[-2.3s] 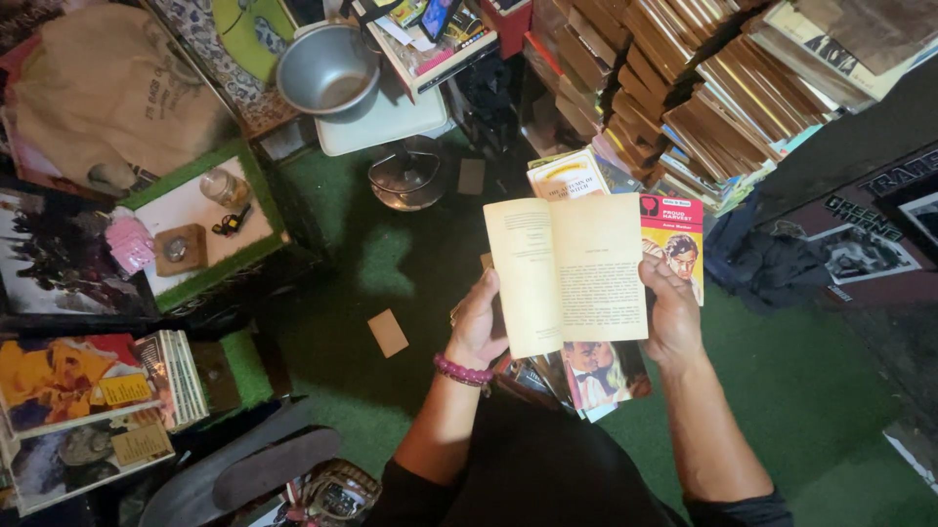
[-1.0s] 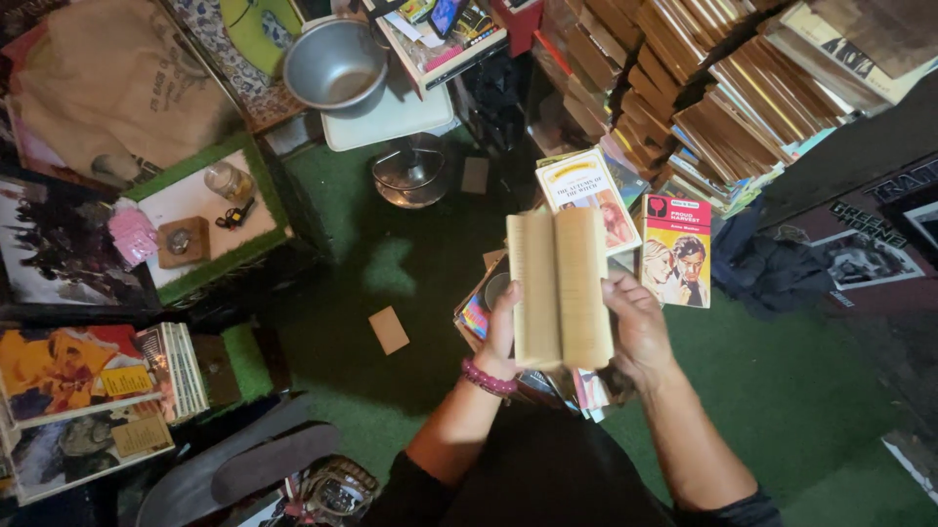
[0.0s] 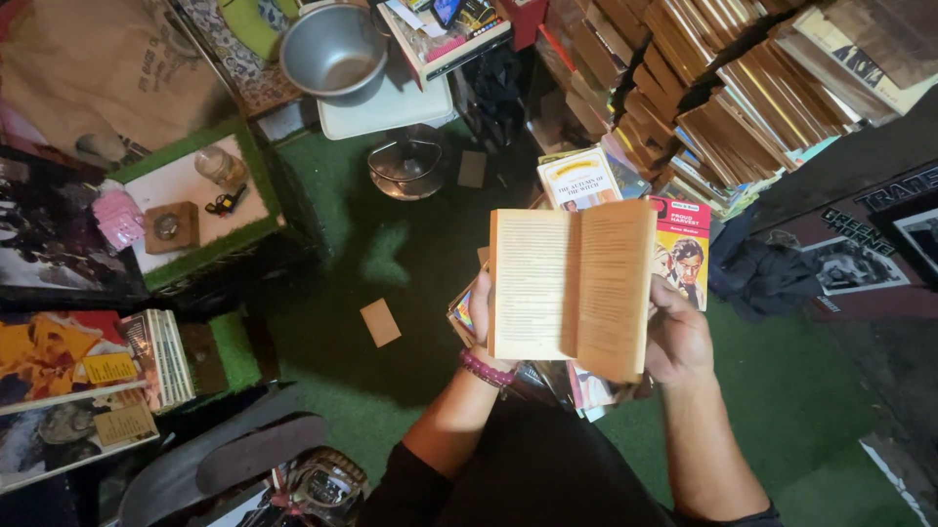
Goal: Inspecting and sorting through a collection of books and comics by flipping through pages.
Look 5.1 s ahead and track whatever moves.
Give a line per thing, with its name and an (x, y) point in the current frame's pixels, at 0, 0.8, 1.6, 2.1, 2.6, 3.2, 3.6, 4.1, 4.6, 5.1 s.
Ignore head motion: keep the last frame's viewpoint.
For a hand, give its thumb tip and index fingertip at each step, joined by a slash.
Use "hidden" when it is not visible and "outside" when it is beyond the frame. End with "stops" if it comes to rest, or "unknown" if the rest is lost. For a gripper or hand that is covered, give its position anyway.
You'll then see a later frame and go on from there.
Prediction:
orange-topped romance paperback: (572, 288) (597, 288) (611, 356) (611, 356) (611, 356) (611, 356) (611, 356) (611, 356) (611, 356) hidden
white-covered paperback: (580, 184) (580, 184) (583, 191) (555, 244) (588, 270) (589, 273) (594, 266) (597, 274) (595, 282) (638, 307)
left hand: (484, 274)/(523, 250) (593, 325)/(573, 280) (558, 293)/(526, 257) (600, 255)/(520, 191) (543, 260)/(550, 240) (519, 258)/(550, 248) (496, 252)/(538, 242) (499, 257)/(544, 242) (513, 278)/(553, 253) (568, 334)/(582, 291)
right hand: (658, 287)/(645, 281) (629, 311)/(631, 277) (614, 213)/(631, 208) (562, 310)/(584, 277) (644, 271)/(627, 254) (643, 266)/(634, 261) (665, 256)/(651, 253) (677, 254)/(650, 248) (660, 280)/(651, 279) (634, 312)/(634, 287)

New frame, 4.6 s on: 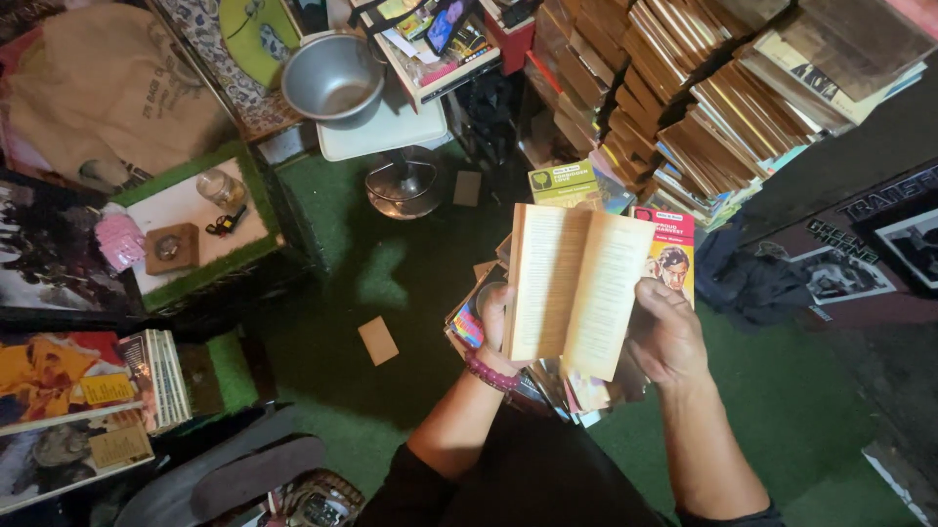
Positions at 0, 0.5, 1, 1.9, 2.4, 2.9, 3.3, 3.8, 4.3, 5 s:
white-covered paperback: (577, 288) (607, 305) (587, 344) (587, 344) (587, 344) (587, 344) (587, 344) hidden hidden hidden
green Forbidden Love paperback: (566, 187) (566, 187) (570, 201) (536, 274) (553, 277) (571, 266) (573, 276) (593, 322) (593, 332) (593, 332)
red Proud Harvest paperback: (667, 255) (667, 255) (667, 255) (667, 255) (667, 255) (667, 255) (667, 255) (667, 255) (664, 252) (561, 343)
left hand: (505, 291)/(544, 266) (556, 341)/(570, 301) (506, 320)/(509, 296) (554, 297)/(506, 230) (458, 262)/(499, 248) (484, 267)/(528, 253) (490, 264)/(532, 248) (597, 362)/(564, 303) (557, 353)/(527, 317) (575, 373)/(516, 340)
right hand: (647, 290)/(638, 289) (622, 321)/(621, 297) (591, 234)/(616, 228) (595, 298)/(574, 259) (642, 276)/(632, 257) (637, 268)/(625, 257) (651, 269)/(630, 257) (609, 340)/(624, 310) (682, 285)/(698, 284) (591, 362)/(592, 351)

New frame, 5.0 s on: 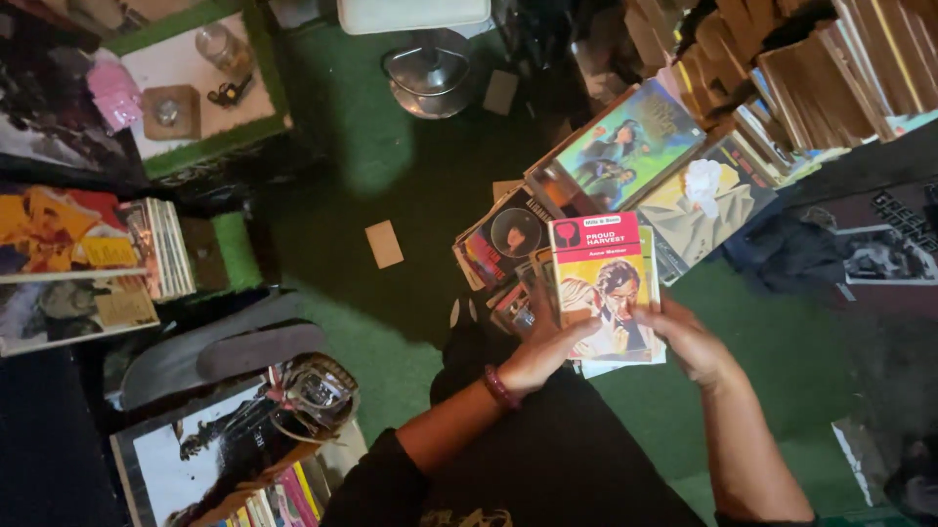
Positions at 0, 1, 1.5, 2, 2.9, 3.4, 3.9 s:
red Proud Harvest paperback: (602, 287) (620, 297) (682, 149) (678, 166) (647, 304) (608, 319) (591, 300)
stack of paperbacks: (604, 303) (617, 298) (684, 91) (677, 121) (629, 308) (601, 313) (581, 295)
left hand: (609, 320)/(545, 273) (604, 317)/(571, 252) (667, 181)/(647, 16) (658, 182)/(654, 41) (629, 325)/(617, 248) (549, 314)/(533, 298) (540, 289)/(520, 291)
right hand: (624, 309)/(624, 297) (634, 335)/(645, 275) (665, 186)/(689, 124) (652, 198)/(676, 153) (667, 318)/(654, 289) (653, 287)/(625, 294) (636, 259)/(588, 275)

